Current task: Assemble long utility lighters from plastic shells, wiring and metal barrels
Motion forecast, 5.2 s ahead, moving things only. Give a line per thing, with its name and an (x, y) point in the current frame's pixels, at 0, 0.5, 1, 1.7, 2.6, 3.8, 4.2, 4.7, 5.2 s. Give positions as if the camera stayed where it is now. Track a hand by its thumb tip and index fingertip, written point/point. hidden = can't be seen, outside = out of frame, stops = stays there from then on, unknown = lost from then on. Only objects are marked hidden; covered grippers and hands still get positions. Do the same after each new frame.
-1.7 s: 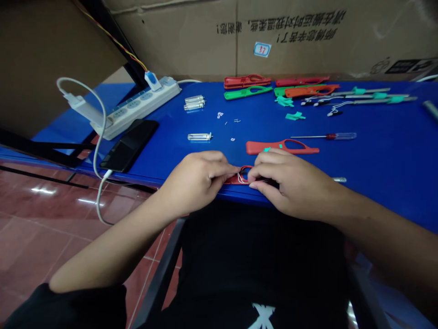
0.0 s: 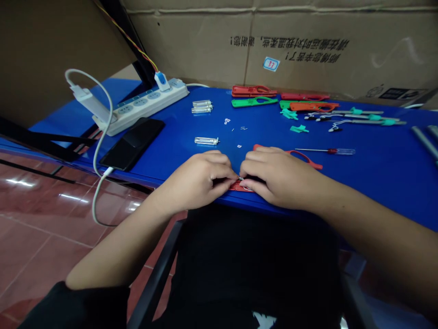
red lighter shell with wiring and metal barrel: (240, 185) (242, 184) (248, 184) (248, 190) (249, 188) (256, 188) (254, 188) (252, 188) (260, 191)
left hand: (236, 181)/(239, 184) (236, 181)/(240, 185) (235, 180)/(245, 183) (234, 185)/(246, 191) (237, 190)/(248, 197) (239, 192)/(246, 198) (239, 192)/(243, 199) (241, 192)/(240, 200) (249, 201)/(252, 199)
right hand: (241, 181)/(245, 183) (245, 182)/(249, 185) (255, 191)/(247, 192) (253, 191)/(251, 197) (259, 192)/(253, 199) (272, 195)/(262, 199) (264, 197)/(261, 199) (263, 195)/(258, 199) (273, 195)/(273, 194)

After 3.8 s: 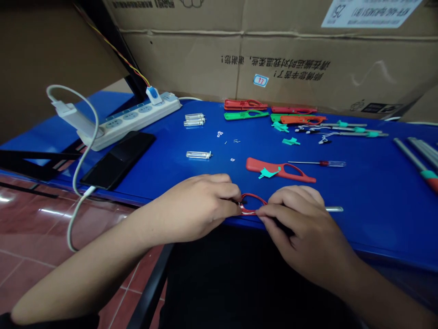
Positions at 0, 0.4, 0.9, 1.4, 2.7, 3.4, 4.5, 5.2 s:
red lighter shell with wiring and metal barrel: (252, 206) (250, 206) (248, 206) (256, 209) (260, 208) (271, 206) (269, 206) (263, 210)
teal plastic trigger: (268, 173) (268, 173) (268, 173) (268, 173) (268, 173) (268, 173) (272, 187) (264, 205)
left hand: (234, 212)/(242, 217) (233, 211)/(238, 218) (236, 212)/(235, 220) (244, 222)/(248, 218) (244, 217)/(247, 219) (252, 213)/(262, 202) (250, 219)/(260, 210) (252, 218)/(259, 211)
right hand: (268, 213)/(258, 217) (260, 216)/(257, 218) (259, 213)/(254, 217) (269, 214)/(270, 213) (287, 215)/(274, 215) (291, 191)/(281, 184) (281, 189)/(278, 193) (276, 209)/(271, 217)

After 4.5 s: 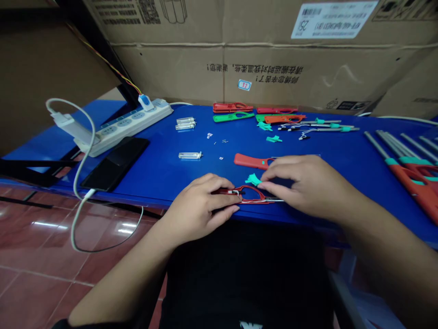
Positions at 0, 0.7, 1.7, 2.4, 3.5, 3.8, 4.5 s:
teal plastic trigger: (254, 180) (248, 196) stops
left hand: (235, 209)/(244, 200) (237, 207)/(244, 202) (237, 207)/(239, 196) (238, 201)/(249, 190) (236, 200)/(240, 197) (234, 202)/(247, 206) (235, 200)/(249, 205)
right hand: (261, 181)/(259, 185) (257, 198)/(254, 206) (256, 199)/(255, 205) (255, 200)/(254, 208) (258, 203)/(261, 212) (259, 202)/(262, 211) (264, 206)/(260, 213)

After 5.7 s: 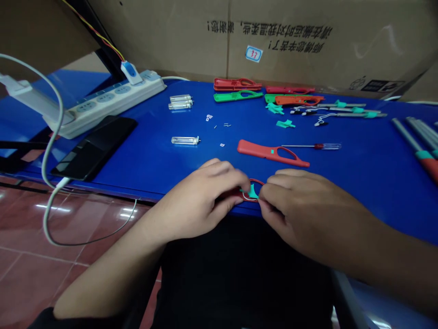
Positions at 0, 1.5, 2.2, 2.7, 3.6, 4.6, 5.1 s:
red lighter cover shell: (270, 153) (270, 153) (262, 151) stops
left hand: (239, 196)/(248, 193) (244, 196)/(255, 174) (250, 217)/(244, 185) (243, 205)/(244, 184) (246, 220)/(241, 189) (235, 205)/(257, 190) (252, 207)/(263, 194)
right hand: (265, 201)/(270, 212) (255, 191)/(256, 206) (260, 187)/(254, 188) (257, 193)/(257, 199) (252, 205)/(254, 185) (268, 203)/(261, 198) (274, 210)/(265, 208)

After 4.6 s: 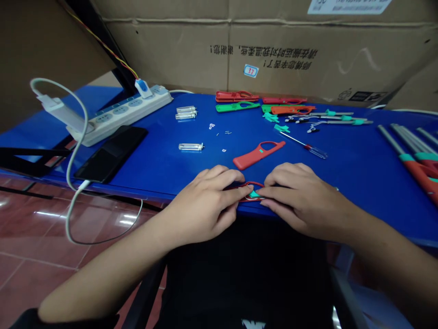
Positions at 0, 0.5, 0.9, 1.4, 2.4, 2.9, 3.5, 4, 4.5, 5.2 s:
red lighter shell with wiring and metal barrel: (255, 194) (258, 195) (258, 196) (263, 195) (258, 190) (246, 190) (247, 191) (246, 190) (249, 191) (258, 190)
clear gas cartridge: (191, 147) (191, 147) (191, 147) (191, 147) (191, 151) (224, 192) (225, 191) (224, 192) (224, 191) (202, 177)
left hand: (236, 203)/(255, 190) (251, 204)/(260, 193) (253, 203)/(266, 194) (253, 202)/(265, 191) (201, 152)/(200, 147) (235, 199)/(238, 193) (234, 197)/(237, 192) (235, 197)/(237, 192) (234, 196)/(235, 193) (218, 179)/(209, 170)
right hand: (265, 200)/(259, 197) (271, 207)/(263, 206) (265, 201)/(264, 211) (273, 205)/(267, 206) (273, 173)/(266, 169) (250, 203)/(244, 200) (247, 195)/(246, 197) (249, 196)/(246, 200) (248, 195)/(246, 198) (232, 150)/(232, 153)

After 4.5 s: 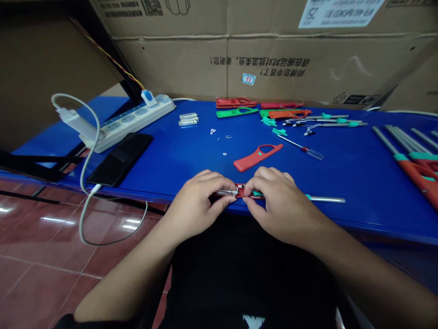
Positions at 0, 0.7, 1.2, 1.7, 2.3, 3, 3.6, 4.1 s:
clear gas cartridge: (226, 192) (204, 179) (205, 176) (199, 172) (198, 172) (199, 173) (209, 179) (204, 180)
tiny white plastic ring: (224, 154) (224, 154) hidden hidden hidden hidden hidden (212, 168)
left hand: (235, 197)/(236, 193) (219, 180)/(211, 173) (216, 176)/(213, 164) (210, 172)/(208, 157) (210, 172)/(210, 156) (211, 172)/(211, 153) (220, 180)/(224, 167) (215, 178)/(223, 168)
right hand: (248, 196)/(246, 198) (232, 154)/(232, 156) unknown

